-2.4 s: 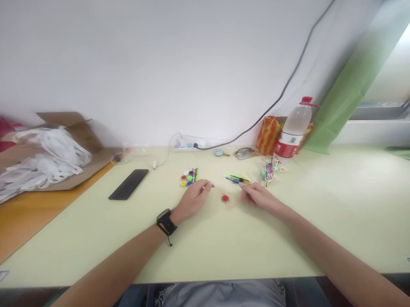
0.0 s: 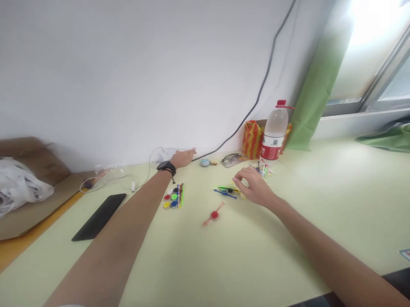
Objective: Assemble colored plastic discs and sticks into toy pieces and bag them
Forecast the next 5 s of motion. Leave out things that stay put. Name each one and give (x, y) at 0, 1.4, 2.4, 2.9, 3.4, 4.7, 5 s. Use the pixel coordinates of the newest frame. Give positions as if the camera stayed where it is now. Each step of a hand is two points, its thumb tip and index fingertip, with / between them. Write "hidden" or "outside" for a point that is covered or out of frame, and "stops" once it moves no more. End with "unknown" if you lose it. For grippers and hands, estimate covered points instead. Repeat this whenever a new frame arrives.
clear plastic bag: hidden (198, 157) (208, 152) (207, 171) (205, 186) (205, 169) (202, 169)
left hand: (196, 149)/(196, 154) (198, 150)/(195, 155) (210, 169)/(214, 168) (205, 185)/(206, 181) (196, 192)/(200, 184) (189, 168)/(190, 170) (190, 167)/(192, 164)
right hand: (235, 181)/(238, 186) (233, 187)/(236, 191) (209, 158)/(213, 136) (213, 175)/(211, 163) (214, 172)/(217, 172) (221, 163)/(217, 155) (219, 156)/(216, 158)

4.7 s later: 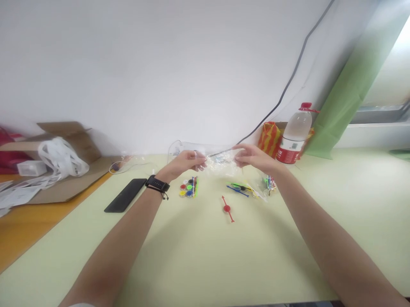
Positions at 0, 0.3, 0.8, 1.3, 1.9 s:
left hand: (208, 160)/(207, 162) (209, 159)/(210, 157) (210, 159)/(211, 154) (211, 161)/(213, 157) (212, 171)/(218, 159)
right hand: (237, 158)/(234, 151) (236, 152)/(233, 154) (229, 154)/(231, 152) (229, 157)/(229, 157) (229, 160)/(233, 153)

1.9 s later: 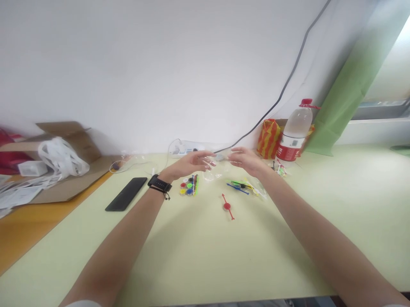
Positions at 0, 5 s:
clear plastic bag: (217, 165) (230, 158)
left hand: (211, 169)/(217, 157) (199, 123)/(201, 107)
right hand: (228, 158)/(233, 151) (240, 135)/(226, 155)

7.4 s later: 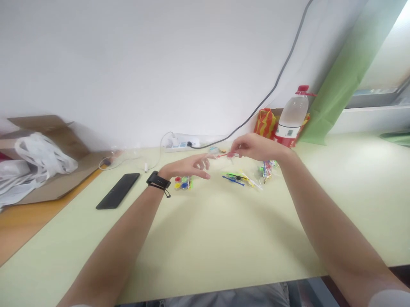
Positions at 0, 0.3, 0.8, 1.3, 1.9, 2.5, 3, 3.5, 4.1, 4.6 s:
red disc-and-stick toy: (230, 154) (215, 166) (211, 173) (205, 174) (205, 175) (211, 174) (213, 174) (215, 180) (211, 171) (222, 166)
clear plastic bag: (211, 164) (214, 167) (211, 171) (207, 172) (216, 169) (217, 172) (218, 173) (221, 178) (218, 166) (224, 162)
green and black disc-and-stick toys: (237, 177) (237, 177) (237, 177) (238, 175) (242, 148) (229, 135) (227, 153) (230, 180) (220, 170) (229, 162)
left hand: (211, 177)/(218, 159) (217, 177)/(229, 161) (218, 171)/(226, 164) (212, 155)/(222, 163) (214, 169)/(217, 162) (218, 173)/(218, 165) (217, 176)/(216, 168) (221, 185)/(219, 173) (216, 169)/(213, 160) (216, 172)/(220, 155)
right hand: (237, 153)/(233, 157) (233, 153)/(227, 151) (240, 166)/(242, 167) (231, 175)/(231, 174) (239, 142)/(244, 145) (230, 127)/(237, 132) (229, 147)/(232, 148) (226, 151)/(227, 154) (224, 150)/(228, 152) (230, 146)/(229, 146)

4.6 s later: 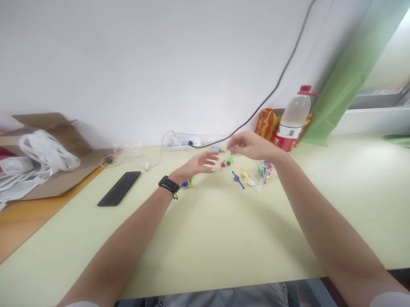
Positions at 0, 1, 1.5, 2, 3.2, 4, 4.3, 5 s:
red disc-and-stick toy: (223, 165) hidden hidden (217, 173) stops
clear plastic bag: (225, 161) (222, 172) (223, 173) (222, 173) stops
green and black disc-and-stick toys: (229, 161) (223, 174) (227, 179) (224, 175) stops
blue disc-and-stick toy: (236, 178) (239, 179) (241, 147) (228, 138) (225, 169) stops
yellow disc-and-stick toy: (244, 175) (244, 175) (244, 175) (244, 175) (245, 170) (232, 131) (222, 137) (216, 158)
white disc-and-stick toy: (251, 182) (251, 182) (251, 182) (251, 182) (253, 182) (232, 165) stops
left hand: (216, 171)/(220, 155) (225, 171)/(224, 165) (226, 177)/(226, 164) (229, 179)/(227, 172) (228, 177)/(226, 165) (229, 176)/(227, 170) (230, 175)/(227, 170) (230, 175)/(226, 174)
right hand: (231, 145)/(230, 146) (234, 178)/(235, 175) (239, 151)/(237, 146) (228, 140)/(231, 137) (247, 182)/(246, 177) (230, 131)/(234, 127) (224, 137)/(224, 138) (220, 153)/(216, 153)

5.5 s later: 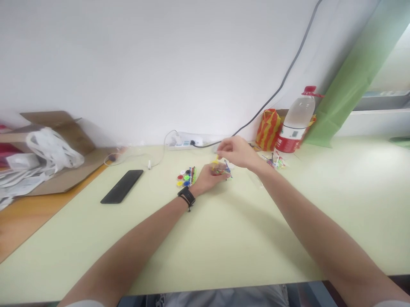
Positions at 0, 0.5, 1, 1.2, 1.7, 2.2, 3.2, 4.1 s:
yellow disc-and-stick toy: (216, 162) (217, 169) (213, 167) (214, 168) (216, 168) (218, 169) (218, 171) (215, 168)
white disc-and-stick toy: (234, 165) (234, 165) (234, 165) (233, 165) (243, 127) (222, 148) (222, 167) (218, 163)
left hand: (231, 176)/(229, 171) (231, 176)/(228, 172) (229, 174)/(225, 165) (229, 176)/(226, 165) (230, 178)/(228, 168) (232, 180)/(229, 169) (234, 178)/(231, 171) (218, 150)/(222, 150)
right hand: (222, 155)/(219, 156) (222, 165)/(221, 166) (237, 145)/(233, 148) (233, 167)/(230, 167) (245, 129)/(245, 127) (227, 148)/(225, 154) (218, 160)/(220, 168) (221, 155)/(220, 160)

